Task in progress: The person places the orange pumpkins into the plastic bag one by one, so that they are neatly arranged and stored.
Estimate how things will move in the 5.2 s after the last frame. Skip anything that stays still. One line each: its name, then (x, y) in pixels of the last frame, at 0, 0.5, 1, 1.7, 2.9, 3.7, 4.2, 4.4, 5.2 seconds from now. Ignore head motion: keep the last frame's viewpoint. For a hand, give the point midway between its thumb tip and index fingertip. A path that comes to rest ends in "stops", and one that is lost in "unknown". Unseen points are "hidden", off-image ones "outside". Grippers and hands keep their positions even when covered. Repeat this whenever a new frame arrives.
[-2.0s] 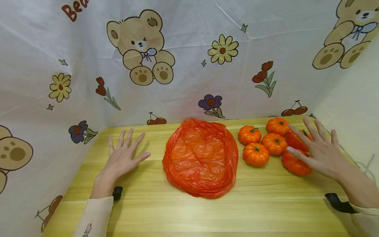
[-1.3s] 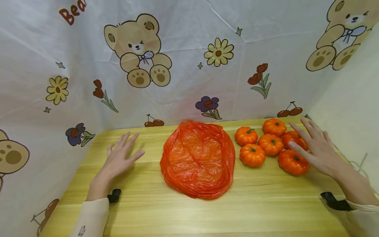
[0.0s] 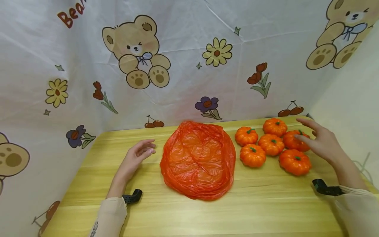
small orange pumpkin: (296, 140) (296, 140) (297, 140) (302, 134) (272, 122) (226, 120) (208, 123) (196, 126) (183, 140)
left hand: (155, 146) (170, 151) (171, 156) stops
right hand: (299, 127) (295, 133) (298, 136) (303, 130) (275, 118) (228, 117) (209, 121) (196, 124) (183, 139)

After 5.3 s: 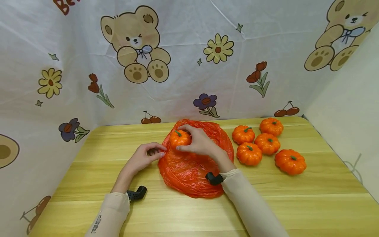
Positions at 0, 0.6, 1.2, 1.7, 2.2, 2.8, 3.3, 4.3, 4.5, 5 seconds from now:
small orange pumpkin: (179, 140) (175, 146) stops
right hand: (179, 139) (174, 145) (174, 145) (183, 138) (204, 129) (233, 123) (261, 126) (304, 134) (309, 137) (309, 144)

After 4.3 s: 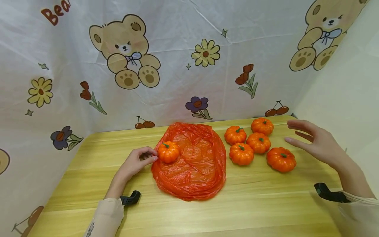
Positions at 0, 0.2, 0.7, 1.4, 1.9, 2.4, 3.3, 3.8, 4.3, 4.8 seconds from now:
small orange pumpkin: (281, 160) (281, 160) (281, 160) (281, 160) (282, 160) (287, 152) (272, 137) (253, 132) (234, 133) (215, 137)
right hand: (292, 132) (296, 134) (297, 141) (282, 156) (282, 158) (289, 150) (274, 134) (254, 129) (235, 131) (216, 135)

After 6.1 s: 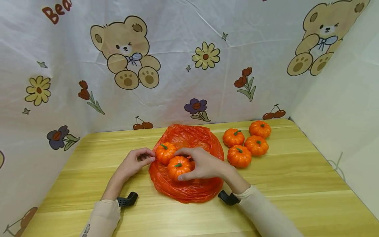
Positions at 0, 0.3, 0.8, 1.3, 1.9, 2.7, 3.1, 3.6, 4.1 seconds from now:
right hand: (178, 168) (175, 172) (176, 174) (177, 173) (181, 164) (211, 141) (235, 133) (262, 131) (268, 133)

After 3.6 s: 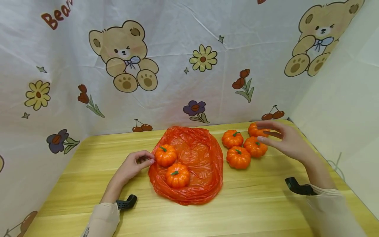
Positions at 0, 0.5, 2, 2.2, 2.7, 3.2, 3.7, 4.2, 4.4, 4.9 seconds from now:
small orange pumpkin: (255, 147) (255, 147) (257, 144) (258, 141) (256, 136) (247, 132) (229, 125) (213, 122) (208, 121) (196, 125)
right hand: (260, 132) (266, 134) (261, 144) (263, 142) (263, 137) (251, 131) (234, 125) (217, 122) (212, 122) (198, 125)

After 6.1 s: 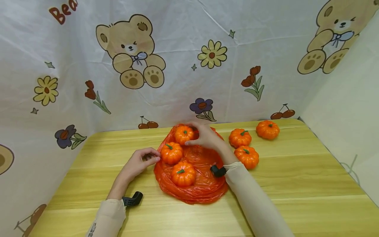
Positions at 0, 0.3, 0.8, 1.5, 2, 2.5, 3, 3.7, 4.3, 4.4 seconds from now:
right hand: (187, 134) (187, 137) (186, 134) (190, 128) (219, 116) (254, 112) (272, 114) (270, 124) stops

